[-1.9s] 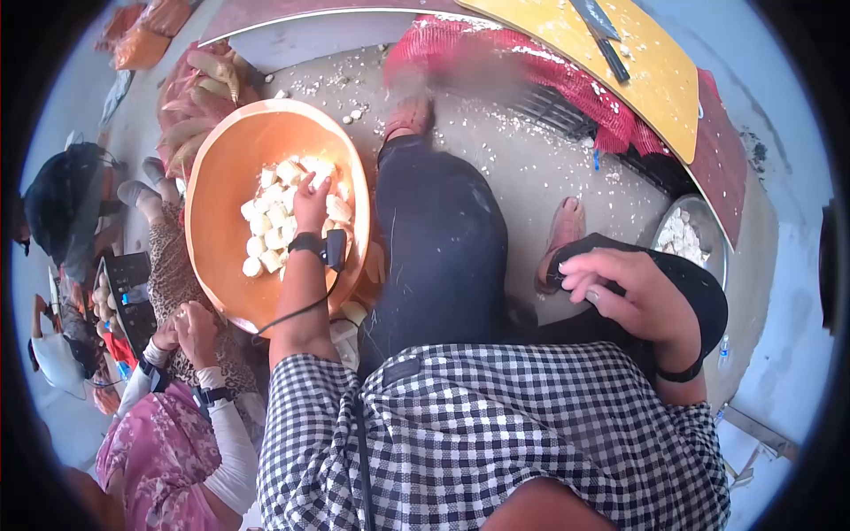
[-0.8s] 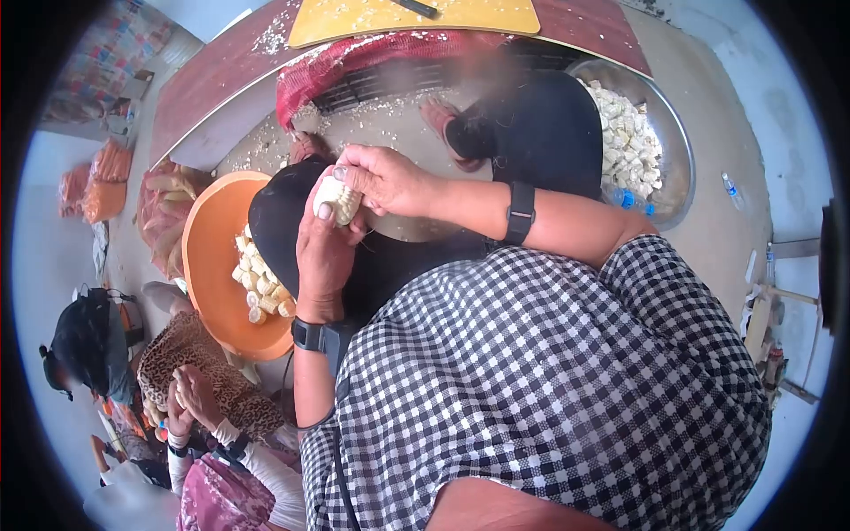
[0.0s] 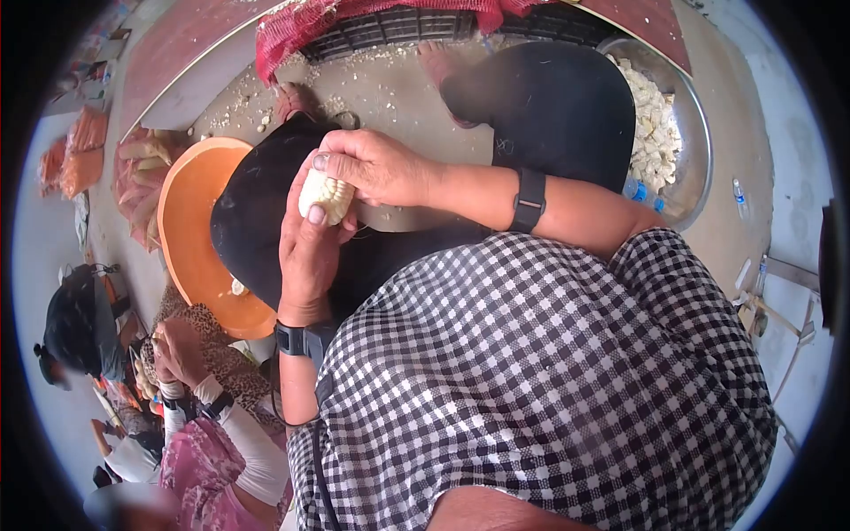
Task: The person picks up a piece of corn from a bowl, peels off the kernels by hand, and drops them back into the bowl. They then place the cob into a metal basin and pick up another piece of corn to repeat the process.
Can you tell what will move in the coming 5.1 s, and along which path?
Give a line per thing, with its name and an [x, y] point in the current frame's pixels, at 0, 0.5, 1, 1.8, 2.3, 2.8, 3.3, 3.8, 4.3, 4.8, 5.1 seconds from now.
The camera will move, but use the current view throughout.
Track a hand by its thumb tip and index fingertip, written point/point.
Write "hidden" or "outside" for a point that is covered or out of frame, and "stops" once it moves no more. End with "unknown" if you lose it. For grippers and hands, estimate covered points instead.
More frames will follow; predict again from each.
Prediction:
short piece of white corn cob: [327, 196] [316, 198] [310, 198] [311, 198] [292, 213] [283, 233] [310, 235] [318, 232] [314, 234] [305, 243] [306, 242]
left hand: [318, 203]/[323, 155] [293, 205]/[320, 160] [287, 201]/[317, 161] [298, 202]/[312, 157] [293, 226]/[281, 172] [295, 246]/[268, 199] [325, 243]/[299, 205] [339, 241]/[314, 210] [334, 240]/[306, 214] [329, 248]/[298, 208] [330, 247]/[299, 204]
right hand: [318, 159]/[323, 174] [312, 170]/[315, 178] [307, 164]/[307, 182] [307, 168]/[311, 185] [290, 187]/[294, 197] [276, 210]/[282, 217] [306, 211]/[313, 220] [319, 216]/[320, 222] [324, 221]/[311, 225] [299, 225]/[304, 231] [294, 218]/[308, 231]

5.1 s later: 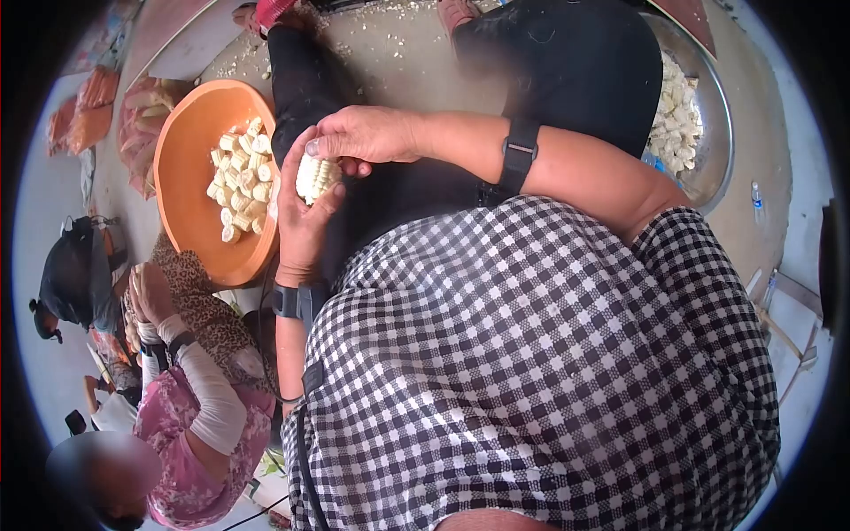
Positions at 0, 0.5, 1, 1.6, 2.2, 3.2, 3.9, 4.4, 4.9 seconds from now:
short piece of white corn cob: [317, 177] [309, 175] [308, 172] [304, 164] [318, 168] [320, 164] [313, 156] [311, 155] [301, 162]
left hand: [344, 183]/[313, 133] [319, 184]/[302, 142] [320, 180]/[301, 145] [287, 173]/[306, 138] [337, 173]/[307, 124] [341, 173]/[308, 132] [324, 165]/[309, 127] [309, 164]/[317, 125] [292, 170]/[297, 137]
right hand: [305, 147]/[322, 165] [312, 145]/[315, 158] [307, 155]/[315, 158] [311, 143]/[309, 146] [306, 141]/[319, 154] [307, 129]/[322, 147] [316, 136]/[318, 136] [321, 136]/[318, 137] [313, 113]/[303, 130]

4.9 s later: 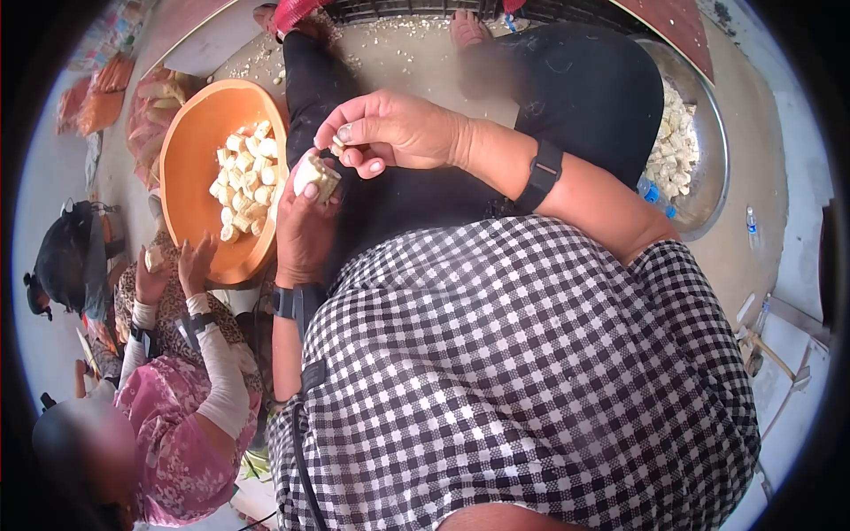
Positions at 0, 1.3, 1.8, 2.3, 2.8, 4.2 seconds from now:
short piece of white corn cob: [317, 178] [156, 182] [244, 131] [336, 168] [338, 172] [225, 264]
left hand: [310, 185]/[315, 152] [145, 185]/[153, 179] [228, 144]/[247, 122] [340, 188]/[337, 131] [345, 199]/[331, 145] [250, 322]/[209, 209]
right hand: [339, 132]/[326, 148] [351, 136]/[354, 153] [348, 124]/[348, 136] [343, 141]/[353, 146] [347, 134]/[352, 148] [226, 211]/[244, 222]

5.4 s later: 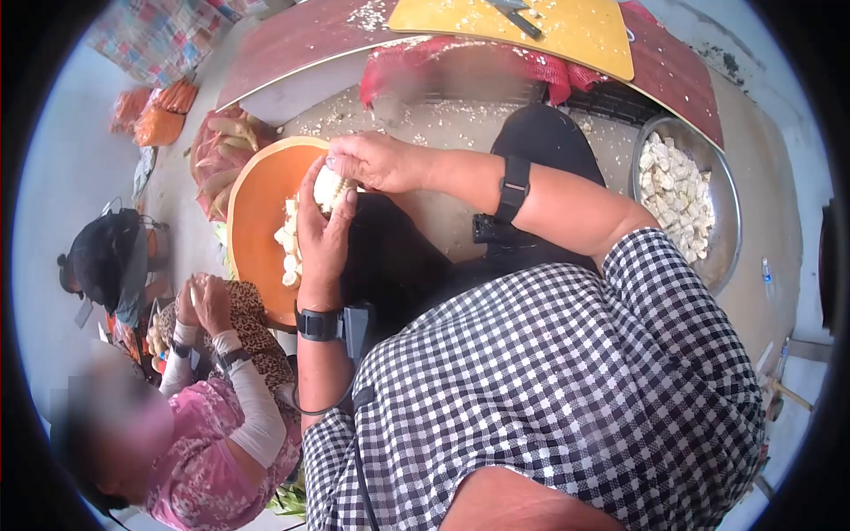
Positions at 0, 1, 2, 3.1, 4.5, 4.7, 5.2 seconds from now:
short piece of white corn cob: [333, 186] [357, 153] [364, 160] [375, 161] [375, 151] [372, 150] [368, 147]
left hand: [352, 195]/[326, 164] [373, 151]/[354, 127] [379, 157]/[361, 132] [377, 154]/[377, 134] [362, 141]/[376, 130] [353, 143]/[372, 130] [341, 138]/[375, 128]
right hand: [326, 164]/[337, 173] [361, 135]/[362, 144] [361, 140]/[367, 155] [383, 156]/[383, 151] [383, 136]/[381, 142] [376, 128]/[375, 141] [374, 138]/[375, 141]

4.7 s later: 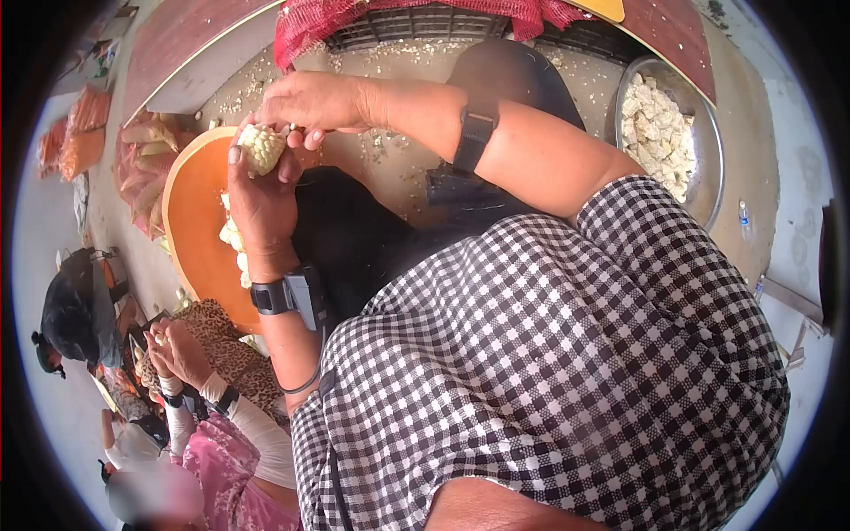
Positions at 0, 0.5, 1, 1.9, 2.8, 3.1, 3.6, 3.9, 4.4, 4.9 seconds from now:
left hand: [233, 149]/[259, 118] [218, 147]/[260, 116] [221, 150]/[265, 131] [225, 144]/[266, 125] [241, 145]/[269, 123] [244, 151]/[258, 117] [261, 152]/[252, 112] [280, 148]/[263, 109] [283, 148]/[264, 109] [268, 144]/[259, 111]
right hand: [256, 119]/[262, 133] [254, 135]/[265, 133] [260, 136]/[266, 137] [263, 134]/[262, 122] [263, 132]/[268, 130] [260, 135]/[267, 138] [262, 139]/[273, 136] [268, 131]/[275, 136] stops

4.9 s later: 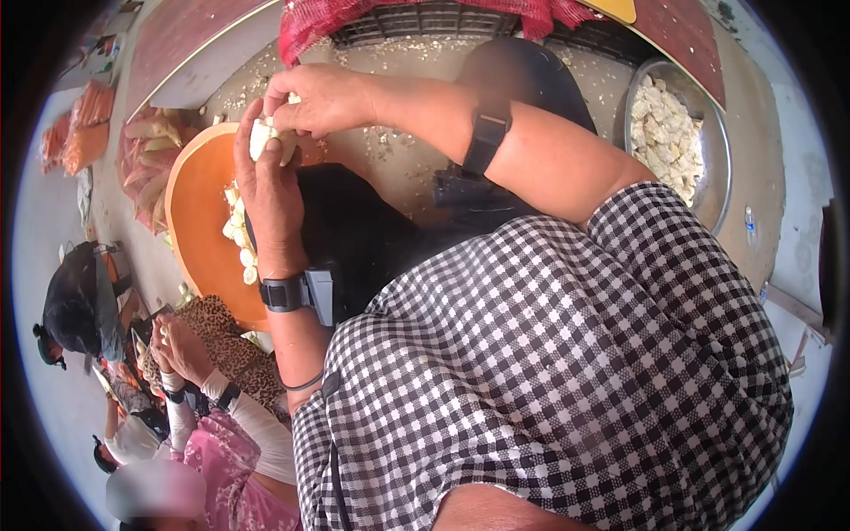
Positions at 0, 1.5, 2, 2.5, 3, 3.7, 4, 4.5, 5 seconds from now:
short piece of white corn cob: [272, 141] [277, 146] [270, 145] [283, 145] [280, 145] [276, 145] [280, 144] [286, 146] [241, 228]
left hand: [272, 137]/[262, 104] [269, 145]/[265, 116] [283, 145]/[242, 113] [313, 138]/[259, 106] [311, 141]/[258, 108] [307, 141]/[252, 111] [308, 139]/[256, 109] [318, 140]/[262, 110] [260, 238]/[211, 185]
right hand: [276, 124]/[276, 119] [272, 138]/[281, 133] [275, 120]/[272, 127] [259, 126]/[267, 119] [259, 111]/[266, 115] [252, 110]/[264, 132] [256, 118]/[277, 130] [255, 123]/[275, 131] [232, 179]/[241, 198]

